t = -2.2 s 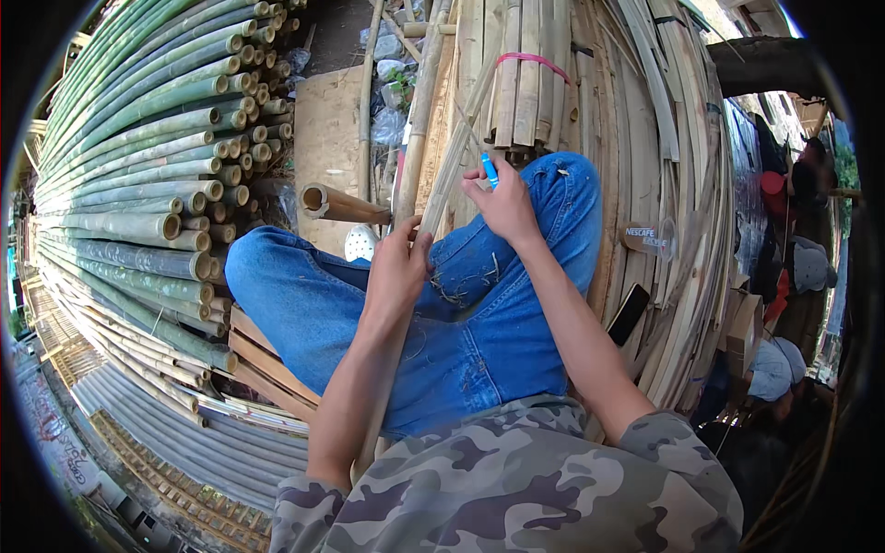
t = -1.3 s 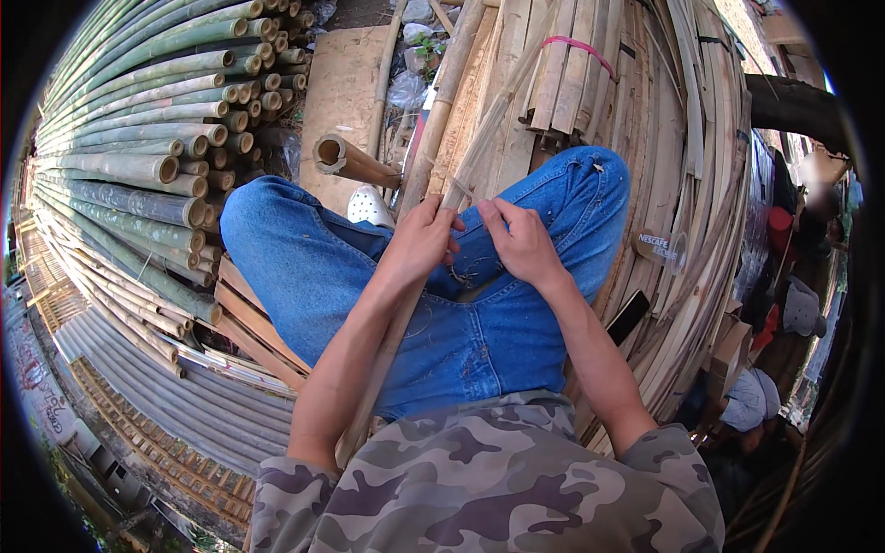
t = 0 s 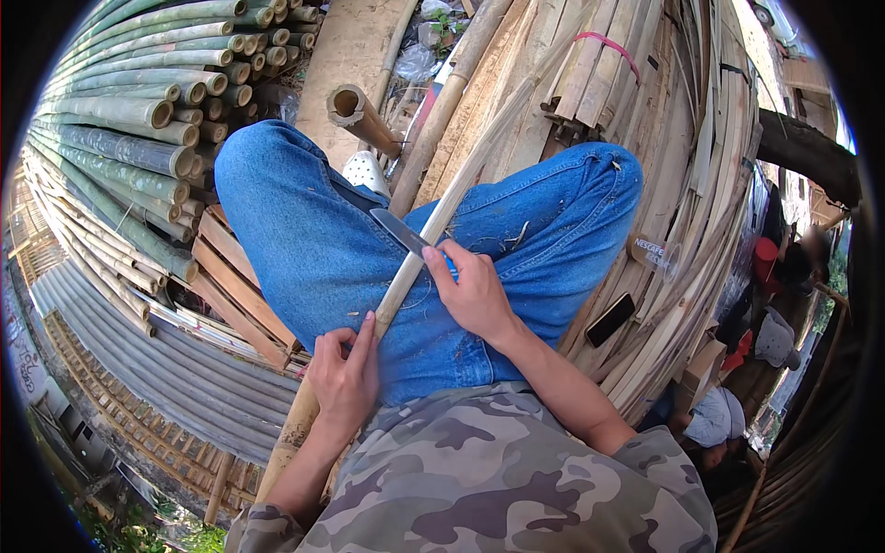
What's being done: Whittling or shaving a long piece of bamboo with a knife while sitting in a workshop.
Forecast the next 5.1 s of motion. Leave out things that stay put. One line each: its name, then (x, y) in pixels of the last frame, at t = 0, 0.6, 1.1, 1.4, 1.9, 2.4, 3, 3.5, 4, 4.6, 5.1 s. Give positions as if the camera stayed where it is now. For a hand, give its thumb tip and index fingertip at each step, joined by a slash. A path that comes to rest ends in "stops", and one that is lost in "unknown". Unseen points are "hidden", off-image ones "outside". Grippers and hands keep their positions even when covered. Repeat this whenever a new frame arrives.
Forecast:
blue-handled knife: (422, 249) (495, 135) (483, 169) (420, 281) (500, 124) (498, 141) (487, 193) (523, 115) (512, 117) (490, 173) (505, 151)
right hand: (435, 236)/(443, 253) (496, 131)/(504, 156) (484, 169)/(495, 196) (428, 276)/(441, 292) (502, 122)/(511, 148) (501, 136)/(513, 162) (485, 196)/(494, 224) (525, 116)/(531, 144) (513, 111)/(523, 130) (486, 178)/(497, 199) (509, 148)/(518, 177)

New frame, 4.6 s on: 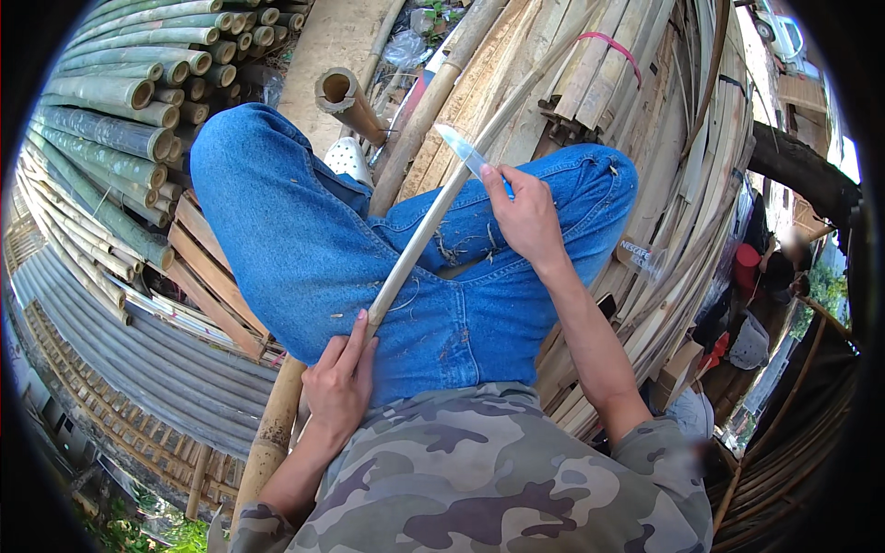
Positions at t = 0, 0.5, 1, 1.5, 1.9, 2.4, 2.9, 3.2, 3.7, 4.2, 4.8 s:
long pale bamboo strip: (430, 221) (430, 219) (431, 216) (430, 220) (428, 221) (425, 225) (426, 224) (427, 224) (409, 230) (404, 224) (404, 223)
blue-handled knife: (483, 169) (499, 147) (501, 120) (476, 172) (461, 207) (509, 129) (461, 205) (410, 290) (504, 119) (449, 183) (514, 154)
right hand: (479, 174)/(488, 195) (504, 144)/(510, 174) (504, 115)/(512, 138) (480, 168)/(487, 193) (465, 207)/(475, 233) (511, 132)/(515, 159) (464, 206)/(477, 232) (423, 280)/(439, 299) (507, 118)/(510, 149) (455, 184)/(463, 211) (515, 158)/(500, 175)

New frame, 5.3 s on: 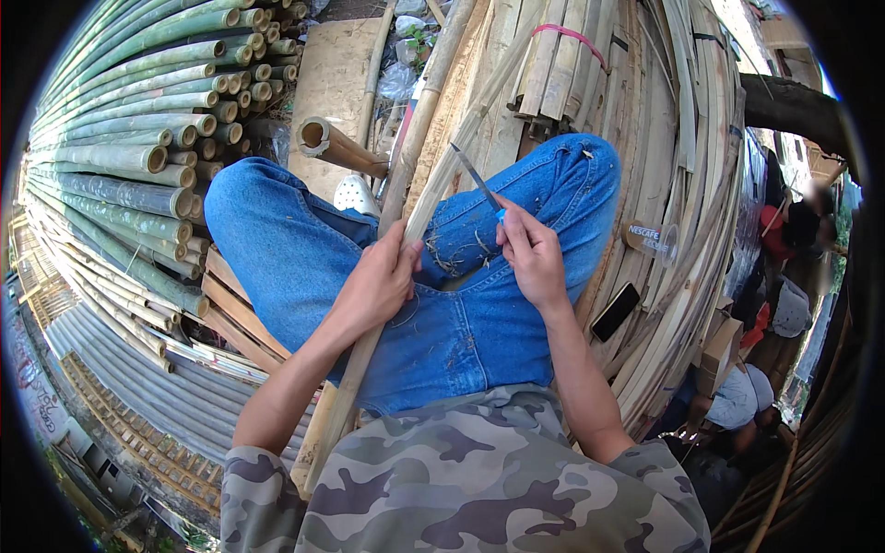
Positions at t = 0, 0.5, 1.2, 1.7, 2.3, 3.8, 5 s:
long pale bamboo strip: (420, 216) (439, 201) (439, 219) (438, 222) (439, 224) (443, 233) (449, 230)
blue-handled knife: (494, 203) (522, 190) (494, 163) (462, 208) (467, 211) (458, 220) (484, 174)
left hand: (425, 244)/(420, 247) (420, 231)/(436, 252) (404, 264)/(414, 301) (408, 259)/(418, 296) (414, 260)/(423, 296) (434, 273)/(426, 289) (439, 277)/(428, 289)
right hand: (507, 209)/(492, 194) (525, 205)/(506, 218) (484, 172)/(509, 192) (459, 222)/(489, 231) (463, 220)/(492, 234) (460, 231)/(494, 234) (478, 190)/(508, 205)

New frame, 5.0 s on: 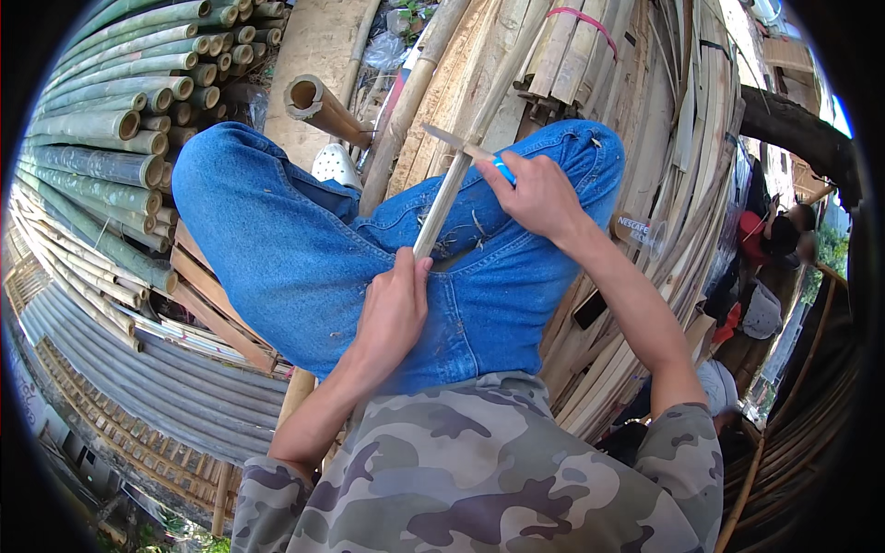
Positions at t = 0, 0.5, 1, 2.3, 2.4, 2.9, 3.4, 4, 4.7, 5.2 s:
long pale bamboo strip: (438, 210) (441, 204) (437, 207) (396, 274) (405, 262) (442, 227) stops
blue-handled knife: (478, 153) (443, 221) (493, 113) (502, 155) (486, 185) (450, 236) (455, 236) (477, 194) (471, 199) (474, 189)
left hand: (425, 260)/(413, 272) (424, 263)/(412, 273) (422, 265)/(410, 277) (373, 364)/(381, 376) (394, 328)/(401, 340) (440, 260)/(446, 271) (441, 262)/(442, 279) (432, 288)/(423, 300) stops
right hand: (472, 169)/(500, 188) (450, 216)/(485, 223) (483, 132)/(509, 160) (494, 152)/(489, 168) (493, 184)/(483, 206) (459, 231)/(475, 255) (462, 228)/(480, 254) (476, 207)/(490, 236) (472, 206)/(486, 230) (464, 209)/(480, 236)

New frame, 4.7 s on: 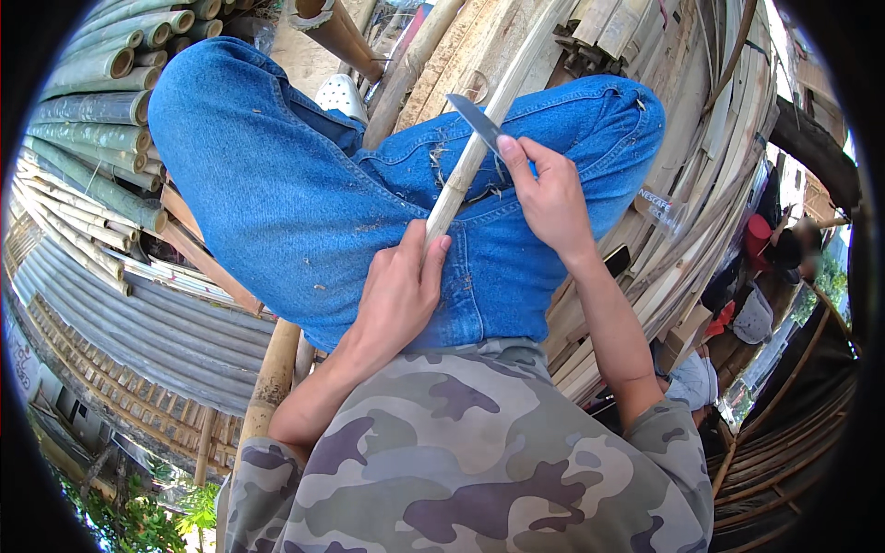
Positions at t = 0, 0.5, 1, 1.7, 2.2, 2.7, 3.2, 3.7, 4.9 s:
blue-handled knife: (498, 141) (502, 131) (479, 156) (484, 164) (484, 157) (497, 145) (464, 184) (472, 184) (449, 198)
left hand: (445, 237)/(429, 253) (445, 236)/(429, 247) (446, 236)/(428, 250) (430, 223)/(436, 252) (430, 221)/(434, 250) (433, 223)/(433, 252) (433, 224)/(433, 253) (434, 225)/(433, 253) (446, 213)/(446, 229)
right hand: (499, 148)/(509, 179) (490, 151)/(502, 184) (476, 171)/(489, 197) (490, 158)/(504, 191) (486, 161)/(498, 191) (494, 152)/(507, 184) (487, 167)/(499, 197) (486, 175)/(494, 207) (470, 243)/(457, 201)

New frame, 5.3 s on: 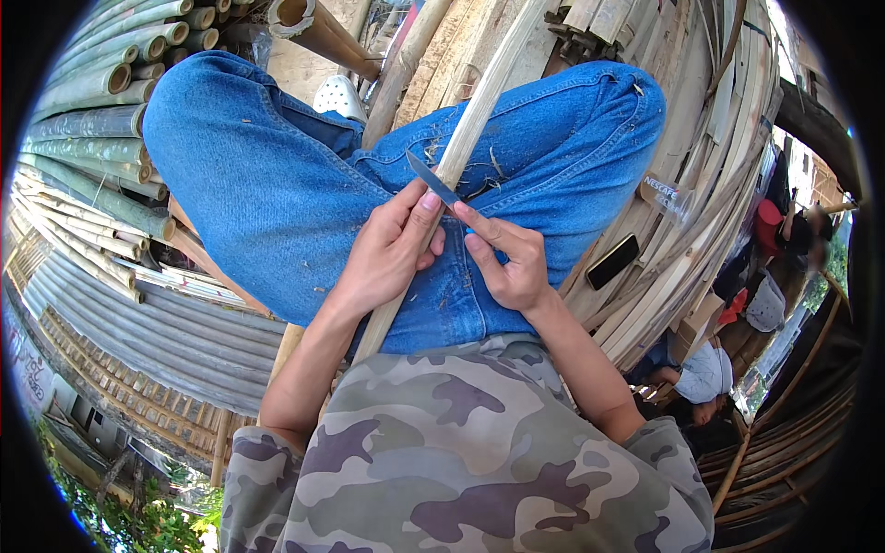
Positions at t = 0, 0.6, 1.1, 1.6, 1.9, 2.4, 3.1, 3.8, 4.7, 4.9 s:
blue-handled knife: (451, 199) (445, 197) (441, 197) (443, 192) (446, 195) (445, 190) (440, 194) (440, 187) (445, 178) (464, 167)
left hand: (434, 195)/(458, 192) (430, 185)/(445, 215) (424, 183)/(443, 214) (430, 175)/(443, 207) (432, 178)/(445, 211) (433, 175)/(438, 212) (415, 176)/(444, 192) (420, 176)/(442, 212) (429, 153)/(459, 197) (441, 158)/(463, 197)
right hand: (466, 237)/(458, 200) (460, 232)/(447, 200) (462, 231)/(450, 198) (457, 226)/(445, 193) (464, 225)/(456, 192) (464, 225)/(449, 195) (459, 224)/(448, 192) (449, 222)/(442, 188) (455, 214)/(452, 178) (464, 205)/(465, 167)

